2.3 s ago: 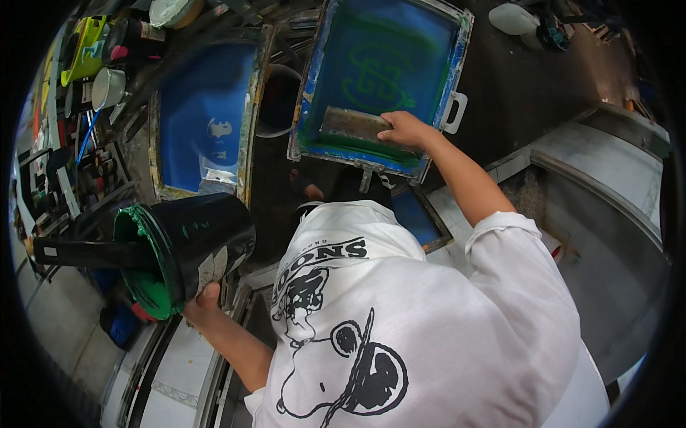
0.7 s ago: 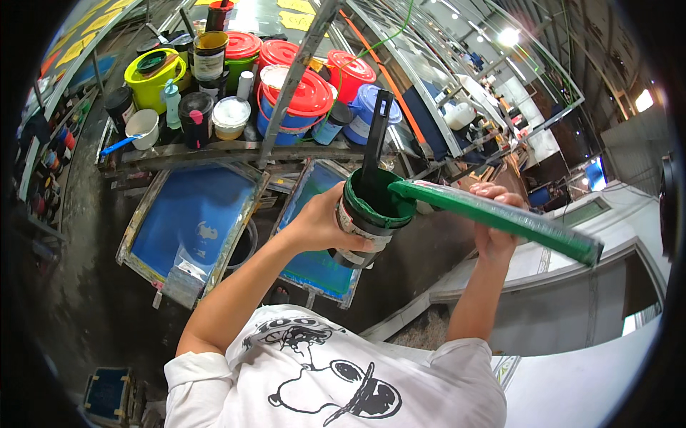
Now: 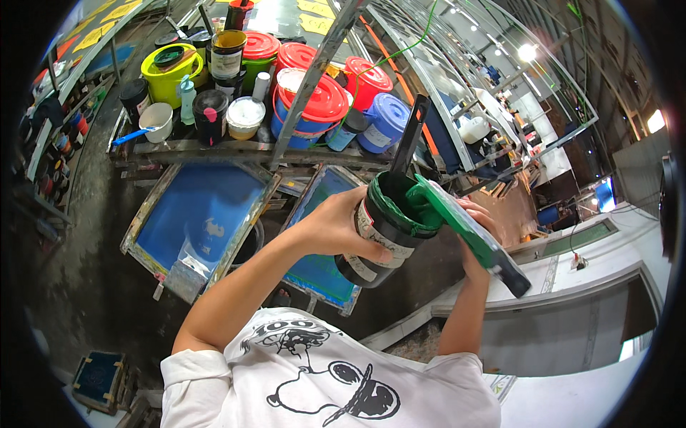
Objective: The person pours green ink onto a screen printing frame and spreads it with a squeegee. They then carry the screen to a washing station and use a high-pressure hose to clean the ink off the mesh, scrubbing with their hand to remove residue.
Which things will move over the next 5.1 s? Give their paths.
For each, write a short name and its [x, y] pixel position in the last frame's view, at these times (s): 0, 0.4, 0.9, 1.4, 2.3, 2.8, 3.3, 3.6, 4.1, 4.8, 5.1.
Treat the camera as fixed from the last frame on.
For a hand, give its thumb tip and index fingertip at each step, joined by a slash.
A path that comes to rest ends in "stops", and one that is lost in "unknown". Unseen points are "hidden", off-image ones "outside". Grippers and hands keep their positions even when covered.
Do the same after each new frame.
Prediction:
black tub of green ink: [386, 227] [390, 229] [374, 232] [373, 230] [368, 225] [375, 230] [374, 250] [246, 226] [213, 242] [212, 259] [267, 243]
long black ink spatula: [408, 141] [403, 142] [390, 163] [388, 159] [372, 154] [384, 162] [388, 179] [224, 139] [185, 158] [177, 223] [253, 185]
squeegee with green blade: [469, 233] [463, 214] [506, 229] [497, 237] [489, 238] [460, 251] [425, 237] [383, 251] [338, 256] [322, 214] [388, 227]
left hand: [384, 257]/[388, 206] [377, 266]/[389, 195] [363, 263]/[367, 207] [362, 263]/[363, 205] [367, 246]/[366, 205] [375, 246]/[376, 213] [351, 283]/[364, 231] [240, 267]/[224, 216] [220, 268]/[181, 224] [233, 288]/[201, 251] [274, 271]/[259, 226]
right hand: [461, 231]/[467, 211] [465, 225]/[471, 213] [505, 249]/[510, 225] [482, 247]/[491, 231] [476, 244]/[486, 224] [457, 247]/[459, 229] [431, 240]/[436, 229] [381, 263]/[386, 261] [342, 272]/[347, 271] [328, 226]/[328, 223] [382, 232]/[383, 216]

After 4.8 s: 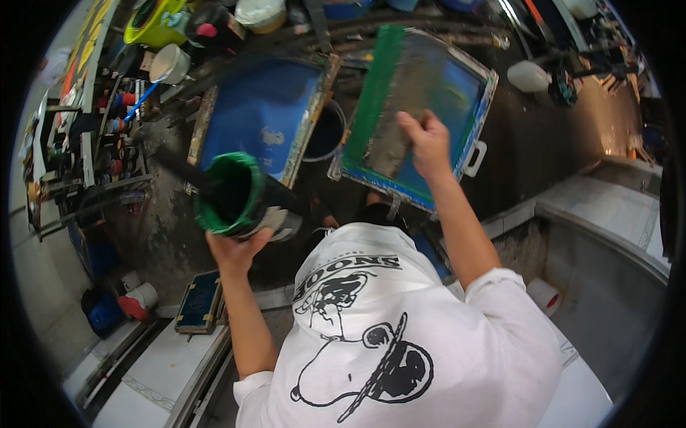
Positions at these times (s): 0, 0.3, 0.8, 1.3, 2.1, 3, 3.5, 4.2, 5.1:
black tub of green ink: [244, 199] [309, 162] [319, 134] [248, 175] [182, 268] [145, 275] [128, 258] [102, 241] [104, 244]
long black ink spatula: [193, 177] [270, 93] [287, 60] [196, 149] [145, 257] [123, 287] [91, 264] [77, 246] [81, 249]
squeegee with green blade: [394, 102] [485, 137] [524, 198] [468, 143] stops
left hand: [270, 231]/[235, 189] [321, 200]/[297, 140] [336, 165]/[310, 114] [280, 196]/[239, 173] [205, 278]/[171, 261] [160, 286]/[131, 273] [140, 269]/[115, 254] [113, 248]/[90, 238] [112, 252]/[92, 238]
right hand: [405, 118]/[406, 112] [475, 145]/[477, 116] [520, 192]/[525, 170] [472, 143]/[469, 139] [359, 141]/[359, 136] [121, 277]/[118, 272] [87, 244]/[83, 245] [76, 245]/[73, 243] [83, 250]/[81, 246]

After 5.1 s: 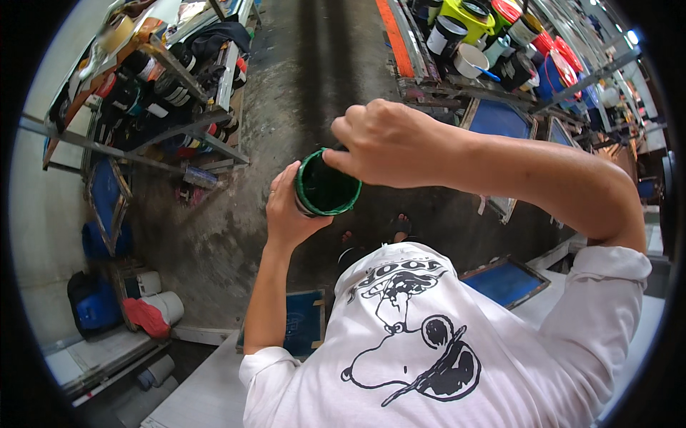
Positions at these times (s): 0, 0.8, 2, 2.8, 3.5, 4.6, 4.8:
black tub of green ink: [326, 184] [343, 173] [301, 88] [316, 25] [336, 15] outside [322, 2]
long black ink spatula: [334, 156] hidden [251, 92] [289, 20] [310, 5] outside outside
left hand: [325, 208]/[295, 163] [368, 186]/[341, 141] [327, 98]/[294, 88] [330, 36]/[308, 24] [349, 26]/[326, 14] [330, 6]/outside [333, 10]/[314, 3]
right hand: [362, 158]/[357, 149] [379, 167]/[384, 158] [385, 34]/[385, 20] [390, 62]/[394, 59] [408, 46]/[406, 47] [397, 24]/[398, 27] [398, 26]/[399, 28]

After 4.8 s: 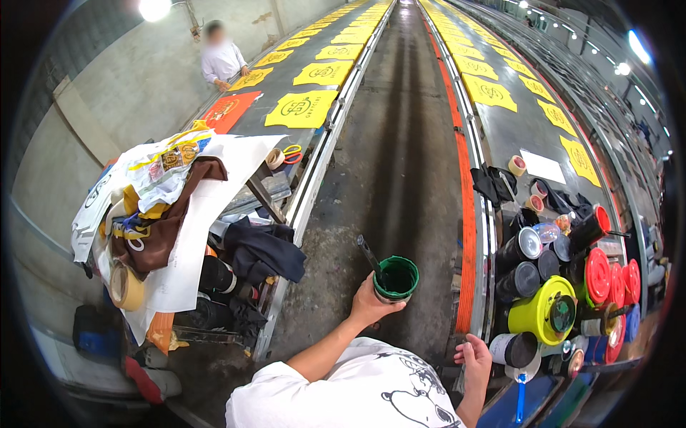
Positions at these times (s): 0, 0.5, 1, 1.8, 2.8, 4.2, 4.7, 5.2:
black tub of green ink: [396, 279] [401, 280] [400, 278] [404, 281] [406, 289] [404, 278] [375, 247] [377, 252]
long black ink spatula: [370, 256] [376, 257] [375, 255] [380, 252] [386, 265] [431, 267] [409, 243] [407, 254]
left hand: [404, 303]/[387, 274] [408, 304]/[391, 272] [408, 301]/[390, 271] [410, 305]/[401, 271] [409, 314]/[392, 277] [404, 302]/[389, 261] [382, 273]/[359, 232] [383, 279]/[360, 236]
right hand: [467, 344]/[468, 336] [469, 345]/[470, 337] [470, 342]/[471, 333] [457, 351]/[460, 343] [460, 349]/[460, 341] [439, 264]/[441, 257] [421, 244]/[423, 234] [412, 259]/[409, 248]

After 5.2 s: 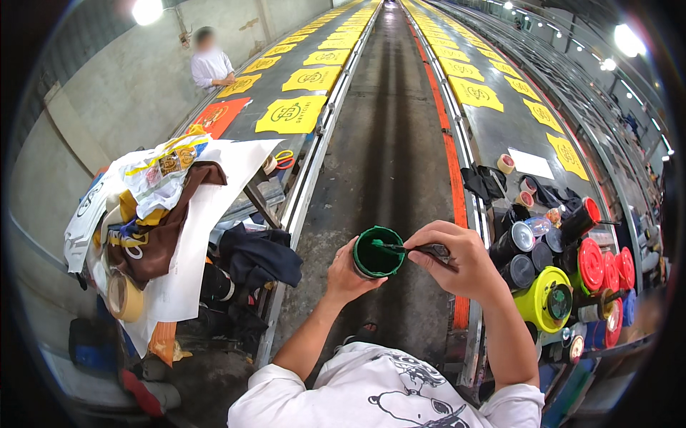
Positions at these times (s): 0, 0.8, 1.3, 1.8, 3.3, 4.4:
black tub of green ink: [377, 253] [386, 262] [394, 265] [398, 261] [549, 224] [560, 238]
long black ink spatula: [413, 249] [420, 251] [443, 254] [449, 276] [552, 199] [577, 237]
left hand: [384, 279]/[360, 237] [384, 281]/[367, 242] [395, 285]/[384, 246] [391, 277]/[382, 241] [544, 241]/[546, 209] [471, 278]/[470, 270]
right hand: [417, 253]/[414, 243] [427, 258]/[426, 250] [431, 269]/[430, 258] [465, 275]/[462, 275] [457, 411]/[454, 409] outside

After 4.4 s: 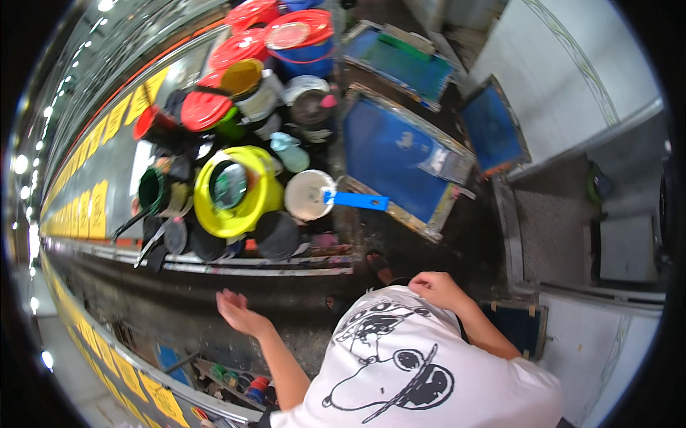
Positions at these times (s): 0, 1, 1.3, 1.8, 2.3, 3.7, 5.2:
squeegee with green blade: [405, 43] [405, 43] [405, 43] [405, 43] [405, 43] outside outside
blue printing screen with green logo: [400, 64] [400, 64] [400, 64] [400, 64] [400, 64] outside outside
left hand: [223, 300]/[219, 292] [402, 363]/[401, 369] [418, 337]/[418, 345] [487, 185]/[480, 188] [432, 116]/[427, 120] [395, 70]/[398, 83] outside
right hand: [413, 288]/[412, 286] [486, 290]/[483, 287] [520, 245]/[516, 244] [540, 142]/[537, 146] [479, 67]/[478, 72] outside outside

